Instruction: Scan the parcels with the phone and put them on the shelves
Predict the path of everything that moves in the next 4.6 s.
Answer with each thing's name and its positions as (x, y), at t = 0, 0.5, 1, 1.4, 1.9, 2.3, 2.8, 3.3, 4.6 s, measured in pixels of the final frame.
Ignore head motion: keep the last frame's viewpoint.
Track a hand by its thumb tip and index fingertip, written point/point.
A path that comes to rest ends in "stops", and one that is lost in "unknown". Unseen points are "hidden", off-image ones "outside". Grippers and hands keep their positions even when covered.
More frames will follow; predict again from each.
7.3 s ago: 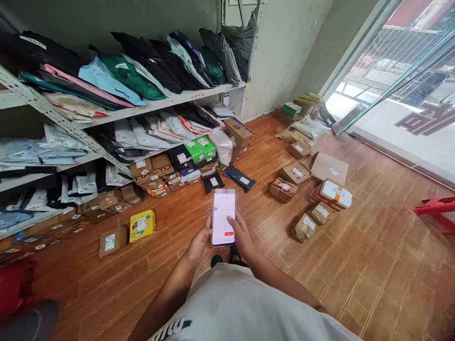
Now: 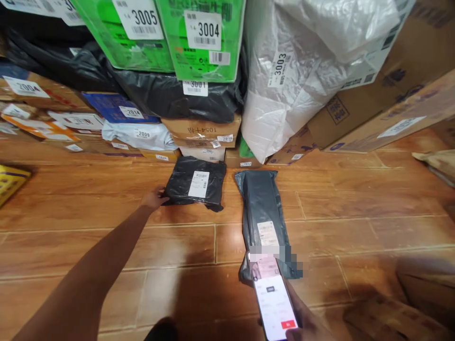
smartphone: (274, 298) (197, 287) (168, 270) (173, 253) (175, 252) (172, 253) (175, 256) (174, 259) (151, 305)
square black plastic parcel: (196, 183) (189, 212) stops
left hand: (163, 200)/(157, 192) (156, 257)/(154, 250) unknown
right hand: (295, 340)/(269, 275) (198, 319)/(199, 269) (165, 300)/(175, 257) (169, 277)/(183, 236) (169, 277)/(186, 235) (167, 280)/(182, 238) (165, 289)/(181, 244) (164, 293)/(180, 251) outside/(156, 284)

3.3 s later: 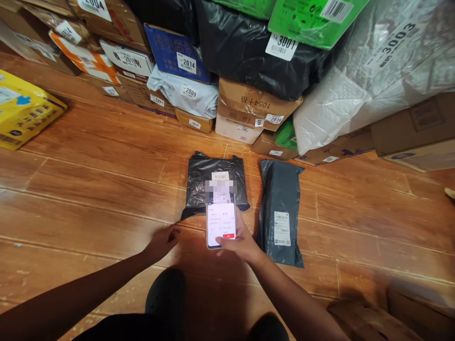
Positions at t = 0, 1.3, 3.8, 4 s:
smartphone: (221, 218) (195, 249) hidden hidden
left hand: (178, 237)/(179, 232) (183, 223)/(173, 202) unknown
right hand: (216, 243)/(225, 213) (204, 282)/(197, 234) unknown

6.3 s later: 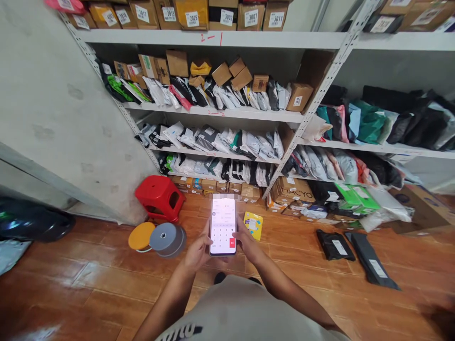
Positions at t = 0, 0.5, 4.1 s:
flat cardboard box: (178, 63) (178, 63) (238, 79)
left hand: (212, 242)/(217, 214) (209, 236)/(215, 209) (236, 90)/(239, 93)
right hand: (233, 235)/(226, 214) (222, 229)/(223, 212) unknown

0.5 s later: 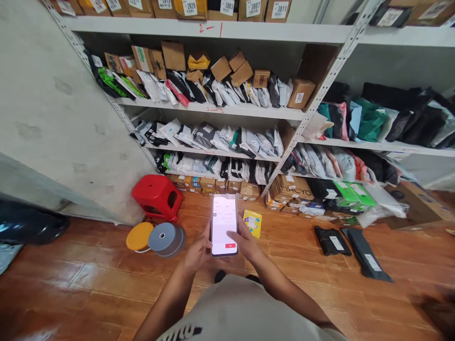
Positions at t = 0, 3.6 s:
flat cardboard box: (174, 56) (240, 73)
left hand: (214, 242)/(219, 212) (237, 85)/(239, 88)

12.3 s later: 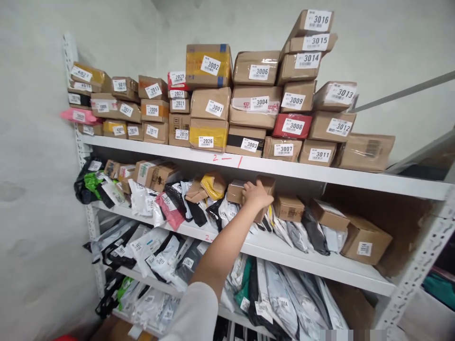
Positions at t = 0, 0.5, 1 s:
cardboard box with white label: (262, 197) (272, 240) (273, 251)
left hand: (269, 199)/(258, 183) (257, 241)/(256, 231) (259, 248)/(265, 230)

